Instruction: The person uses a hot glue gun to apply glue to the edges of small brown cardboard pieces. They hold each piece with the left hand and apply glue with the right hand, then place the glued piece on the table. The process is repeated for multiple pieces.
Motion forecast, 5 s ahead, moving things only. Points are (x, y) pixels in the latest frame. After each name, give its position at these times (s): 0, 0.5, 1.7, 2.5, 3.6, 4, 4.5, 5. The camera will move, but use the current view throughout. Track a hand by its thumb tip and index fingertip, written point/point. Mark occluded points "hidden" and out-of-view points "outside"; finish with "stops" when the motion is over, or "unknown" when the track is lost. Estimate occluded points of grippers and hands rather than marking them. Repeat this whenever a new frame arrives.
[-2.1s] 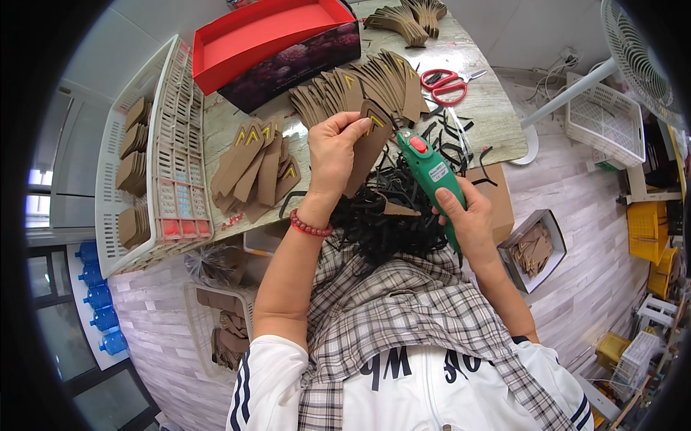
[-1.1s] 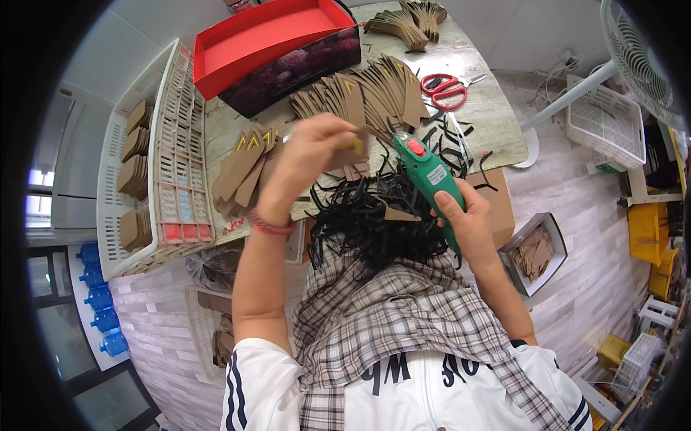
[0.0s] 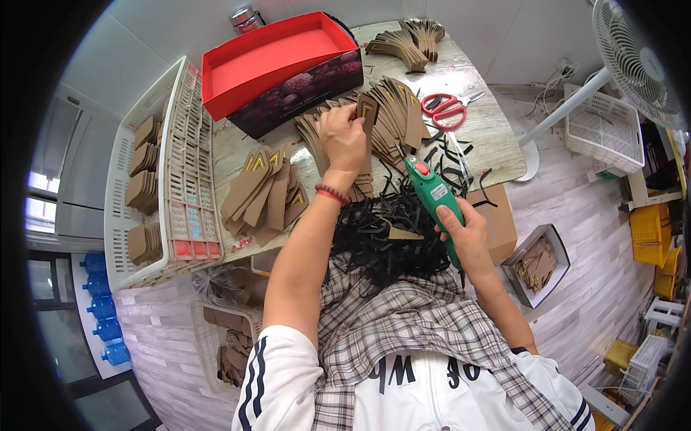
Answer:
brown piece with yellow chevron: (366, 127) (385, 166) (372, 171) (368, 170) (390, 179) (392, 190) (248, 183) (248, 183)
brown piece with yellow chevron: hidden (354, 125) (354, 125) (354, 125) (354, 125) (354, 125) (354, 125) (363, 114)
left hand: (362, 118)/(359, 107) (368, 139)/(367, 140) (369, 147)/(374, 142) (368, 148)/(370, 145) (377, 154)/(373, 151) (378, 161)/(376, 157) (314, 125)/(293, 112) (361, 116)/(356, 108)

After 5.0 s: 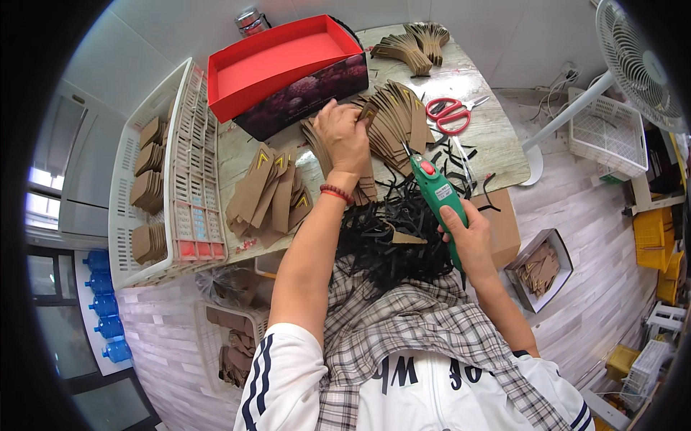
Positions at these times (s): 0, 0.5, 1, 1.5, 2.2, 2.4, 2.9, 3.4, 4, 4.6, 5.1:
brown piece with yellow chevron: (367, 120) (383, 169) (393, 182) (377, 182) (379, 184) (372, 182) (378, 175) (389, 181) (295, 178) (251, 186) (251, 186)
brown piece with yellow chevron: hidden hidden (356, 136) (356, 136) (356, 136) (356, 136) (356, 136) (356, 136) (356, 136) (356, 136) (375, 163)
left hand: (365, 120)/(360, 112) (365, 140)/(363, 141) (380, 153)/(380, 156) (376, 155)/(379, 152) (383, 165)/(388, 164) (378, 166)/(380, 166) (364, 149)/(358, 143) (379, 155)/(369, 150) (286, 149)/(286, 141) (358, 130)/(349, 105) (356, 137)/(356, 136)

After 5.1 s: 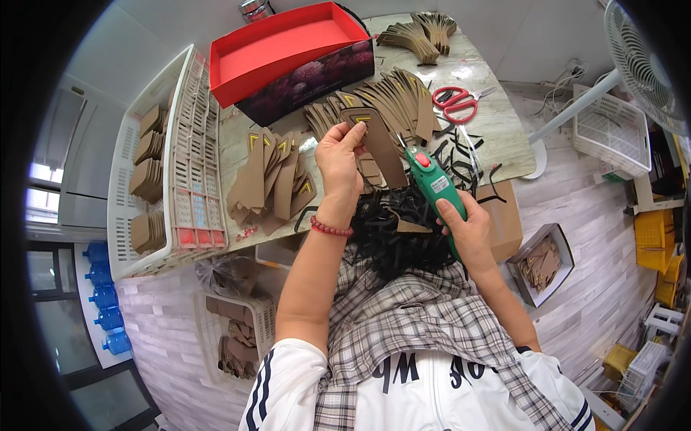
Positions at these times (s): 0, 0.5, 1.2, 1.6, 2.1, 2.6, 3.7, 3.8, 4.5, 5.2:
brown piece with yellow chevron: (382, 148) (397, 163) (380, 166) (379, 162) (381, 173) (374, 170) (389, 177) (389, 177) (388, 182) (260, 175)
left hand: (360, 123)/(361, 122) (379, 136)/(379, 137) (377, 137)/(381, 135) (378, 137)/(383, 135) (388, 149)/(390, 151) (384, 155)/(381, 155) (382, 149)/(377, 143) (383, 149)/(378, 142) (384, 151)/(382, 144) (332, 128)/(324, 128)
right hand: (439, 200)/(440, 196) (440, 202)/(441, 197) (443, 203)/(442, 196) (444, 204)/(443, 197) (450, 202)/(447, 194) (451, 209)/(450, 197) (439, 207)/(440, 199) (439, 208)/(440, 199) stops

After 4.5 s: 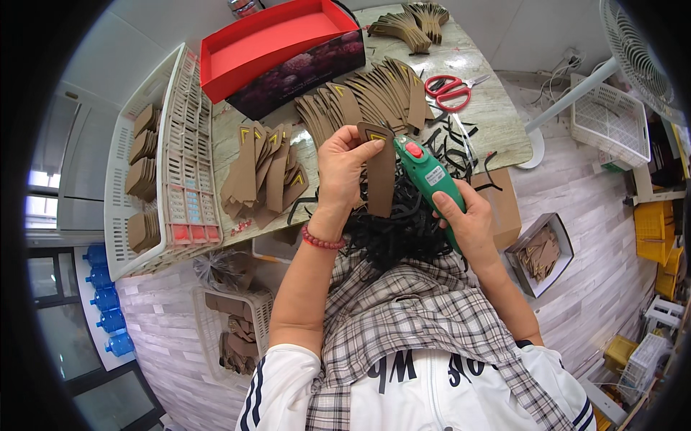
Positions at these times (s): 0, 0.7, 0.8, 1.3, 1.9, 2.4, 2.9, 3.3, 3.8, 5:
brown piece with yellow chevron: (379, 170) (252, 168) (252, 168) (252, 168) (252, 168) (252, 168) (252, 168) (252, 168) (252, 168) hidden
brown piece with yellow chevron: (347, 105) (347, 105) (347, 105) (356, 126) (375, 149) (386, 159) (366, 160) (366, 154) (374, 167) (241, 165)
brown piece with yellow chevron: hidden hidden hidden hidden hidden (340, 119) (340, 119) (340, 119) (340, 119) (371, 142)
left hand: (376, 140)/(373, 133) (324, 119)/(316, 119) (342, 98)/(323, 91) (356, 105)/(340, 87) (354, 124)/(352, 123) (369, 133)/(369, 132) (363, 131)/(367, 126) (365, 132)/(370, 127) (379, 148)/(382, 146) (354, 116)/(350, 114)

